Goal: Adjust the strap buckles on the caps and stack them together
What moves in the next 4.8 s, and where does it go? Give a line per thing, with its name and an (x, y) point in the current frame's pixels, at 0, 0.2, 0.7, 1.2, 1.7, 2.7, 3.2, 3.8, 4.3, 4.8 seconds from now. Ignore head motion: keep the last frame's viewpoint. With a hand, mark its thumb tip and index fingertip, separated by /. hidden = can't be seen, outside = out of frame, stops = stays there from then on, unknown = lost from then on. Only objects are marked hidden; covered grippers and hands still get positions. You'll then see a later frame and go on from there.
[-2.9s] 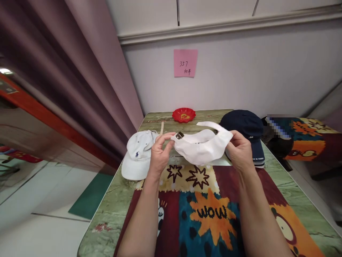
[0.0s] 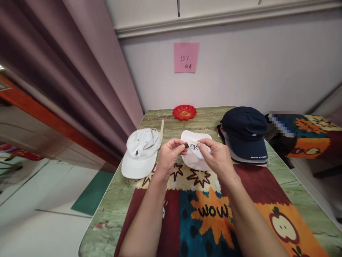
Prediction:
right hand: (199, 145)/(196, 145) (198, 144)/(196, 145) (195, 145)/(194, 148) (195, 145)/(194, 147) (195, 144)/(194, 146) (196, 148)/(195, 151) (202, 149)/(200, 151) (201, 150)/(199, 150) (197, 150)/(197, 150) (194, 151)/(195, 152)

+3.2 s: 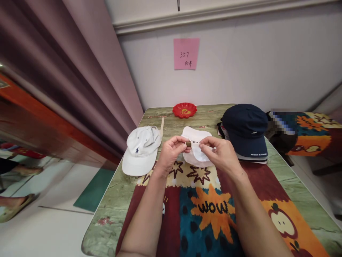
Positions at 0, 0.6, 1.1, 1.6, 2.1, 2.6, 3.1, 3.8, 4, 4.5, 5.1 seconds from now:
white CK logo cap: (196, 148) (197, 147) (196, 147) (197, 147) (194, 148) (194, 148) (194, 148) (195, 149) (197, 151) (197, 158) (197, 151)
left hand: (190, 145)/(187, 142) (189, 143)/(186, 143) (192, 144)/(190, 144) (189, 145)/(188, 138) (186, 148)/(184, 146) (190, 150)/(188, 147) (189, 149)/(186, 149) (176, 149)/(183, 142) (180, 146)/(182, 143) (174, 135)/(184, 132) (169, 135)/(185, 130)
right hand: (201, 146)/(200, 149) (200, 147)/(199, 147) (197, 147)/(197, 148) (194, 149)/(194, 150) (207, 139)/(201, 142) (202, 147)/(201, 150) (202, 148)/(201, 151) (219, 151)/(209, 143) (213, 147)/(208, 144) (217, 131)/(201, 131) (222, 130)/(201, 130)

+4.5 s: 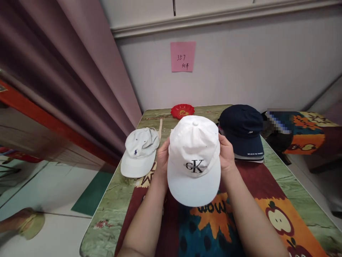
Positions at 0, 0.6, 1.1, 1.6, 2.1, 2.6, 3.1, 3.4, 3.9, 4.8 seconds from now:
white CK logo cap: (194, 158) (194, 152) (194, 144) (179, 136) (253, 90) (248, 116) (244, 123) (243, 123) (241, 125) (244, 127)
left hand: (171, 137)/(182, 133) (166, 136)/(182, 131) (169, 136)/(184, 132) (160, 135)/(169, 129) (169, 135)/(180, 131) (179, 139)/(186, 138) (179, 140)/(185, 138) (179, 140)/(185, 138) (178, 140)/(183, 138) (137, 146)/(135, 146)
right hand: (214, 132)/(198, 131) (218, 130)/(198, 131) (207, 136)/(198, 136) (202, 135)/(194, 135) (256, 123)/(263, 115) (259, 133)/(262, 131) (259, 137)/(276, 141) (248, 133)/(272, 131) (237, 137)/(243, 126) (220, 133)/(218, 129)

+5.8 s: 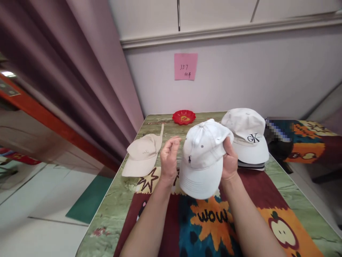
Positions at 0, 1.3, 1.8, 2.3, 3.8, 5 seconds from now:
pale Polo pony logo cap: (204, 157) (197, 158) (196, 158) (197, 157) (195, 155) (195, 155)
right hand: (225, 136)/(202, 132) (210, 156)/(207, 154) (204, 160)/(206, 160) (213, 143)/(209, 141) (200, 146)/(201, 151) (197, 151)/(196, 154)

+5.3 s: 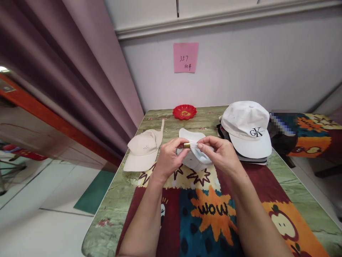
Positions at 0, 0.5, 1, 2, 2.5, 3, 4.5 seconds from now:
left hand: (188, 149)/(189, 144) (187, 151)/(190, 146) (189, 153)/(191, 148) (188, 152)/(190, 146) (186, 147)/(189, 146) (190, 157)/(190, 149) (188, 154)/(188, 154)
right hand: (197, 146)/(197, 148) (199, 147)/(199, 152) (196, 147)/(195, 152) (197, 152)/(197, 155) (196, 152)/(195, 155) (196, 152)/(195, 156) (192, 154)/(193, 160)

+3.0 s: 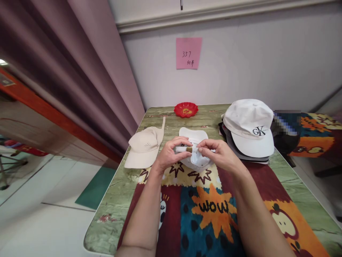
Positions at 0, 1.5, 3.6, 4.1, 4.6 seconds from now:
pale Polo pony logo cap: (195, 150) (195, 150) (197, 162) (199, 156) (195, 154)
left hand: (192, 155)/(192, 147) (190, 152)/(189, 152) (164, 135)/(181, 128) (161, 136)/(184, 128) (167, 135)/(185, 129)
right hand: (198, 150)/(197, 154) (194, 152)/(195, 157) (238, 134)/(207, 127) (230, 131)/(206, 126) (222, 132)/(203, 129)

